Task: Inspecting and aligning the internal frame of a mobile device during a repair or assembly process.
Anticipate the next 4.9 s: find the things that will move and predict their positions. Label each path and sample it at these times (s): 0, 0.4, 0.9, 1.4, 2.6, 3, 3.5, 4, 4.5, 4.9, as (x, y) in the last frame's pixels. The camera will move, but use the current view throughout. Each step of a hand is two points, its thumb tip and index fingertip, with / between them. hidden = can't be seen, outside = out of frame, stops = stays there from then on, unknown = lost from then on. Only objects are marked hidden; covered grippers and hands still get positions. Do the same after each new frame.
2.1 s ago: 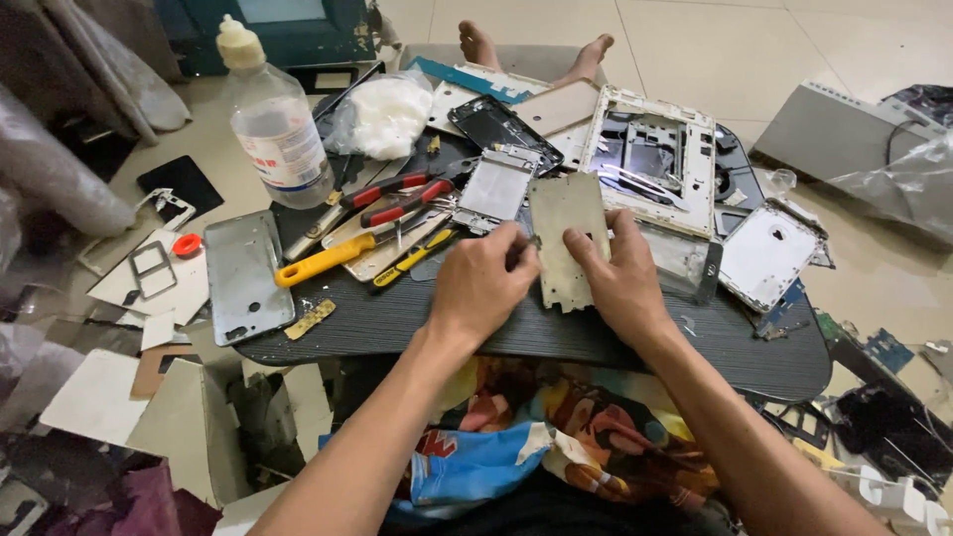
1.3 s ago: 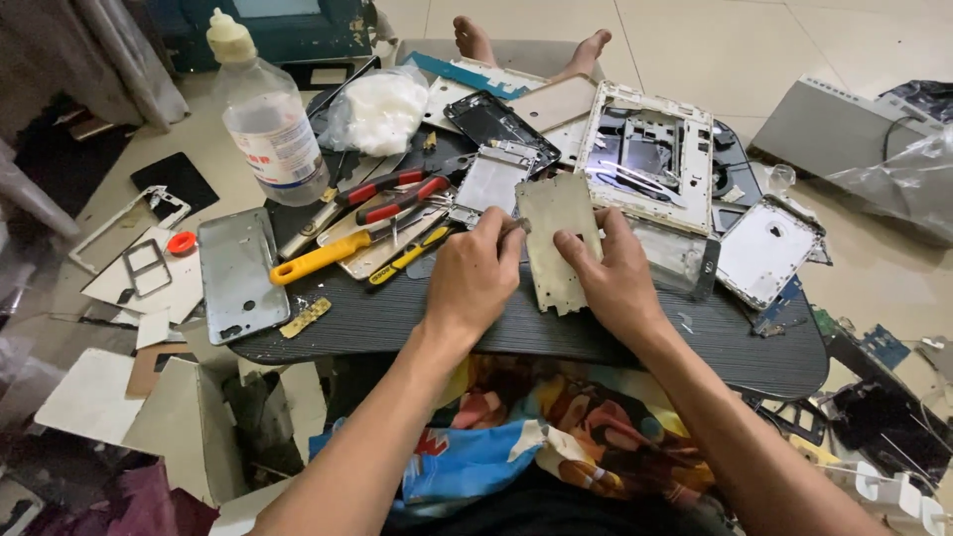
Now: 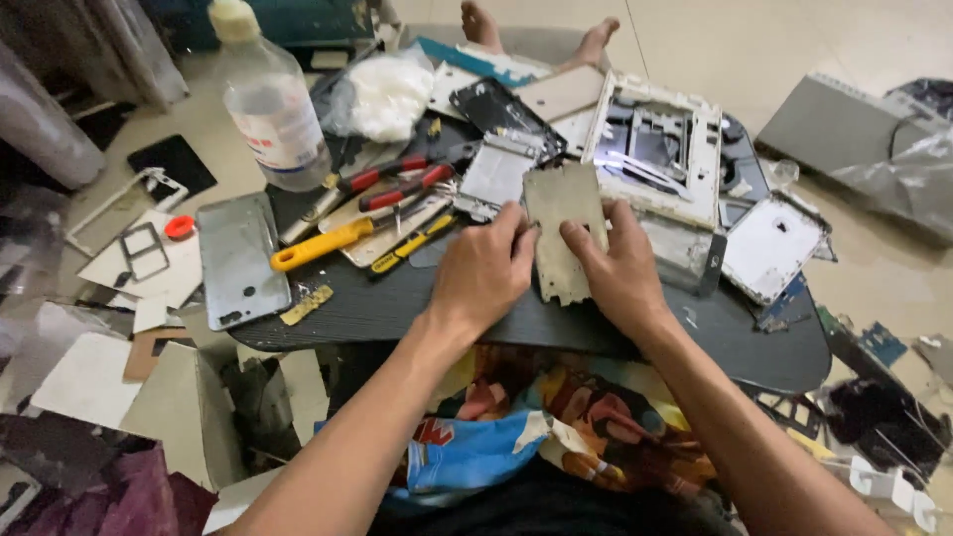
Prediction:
small dark scrubbing wad: (532, 228) (538, 244) (537, 241) (534, 239) (541, 245) (542, 242) (538, 225) (534, 227) stops

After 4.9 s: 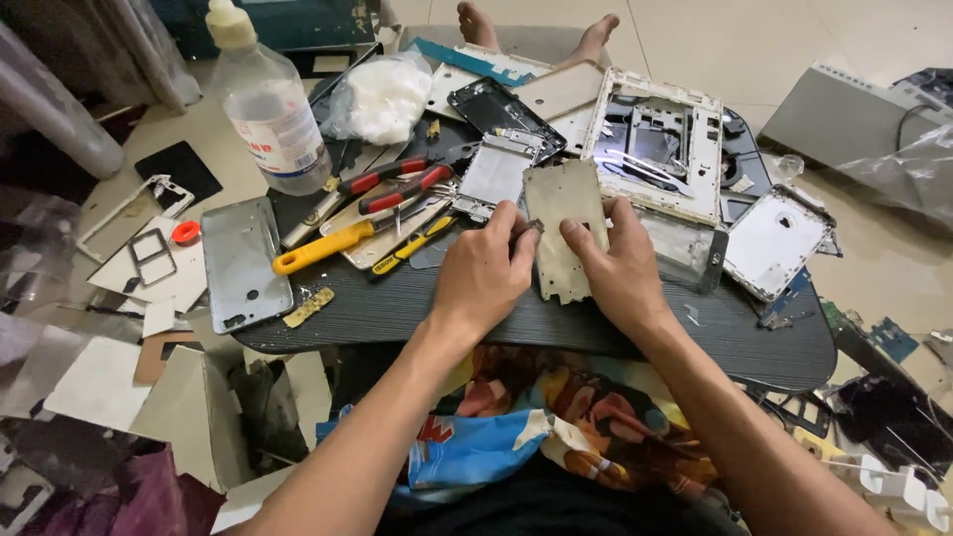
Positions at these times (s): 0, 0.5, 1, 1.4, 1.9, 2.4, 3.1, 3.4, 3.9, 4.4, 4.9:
small dark scrubbing wad: (532, 226) (542, 238) (546, 242) (547, 234) (546, 231) (547, 236) (538, 232) (546, 242) stops
left hand: (532, 234)/(527, 237) (538, 250)/(529, 252) (540, 247)/(534, 249) (540, 247)/(534, 250) (540, 240)/(538, 248) (543, 245)/(535, 247) (539, 244)/(535, 247) (541, 249)/(532, 252) stops

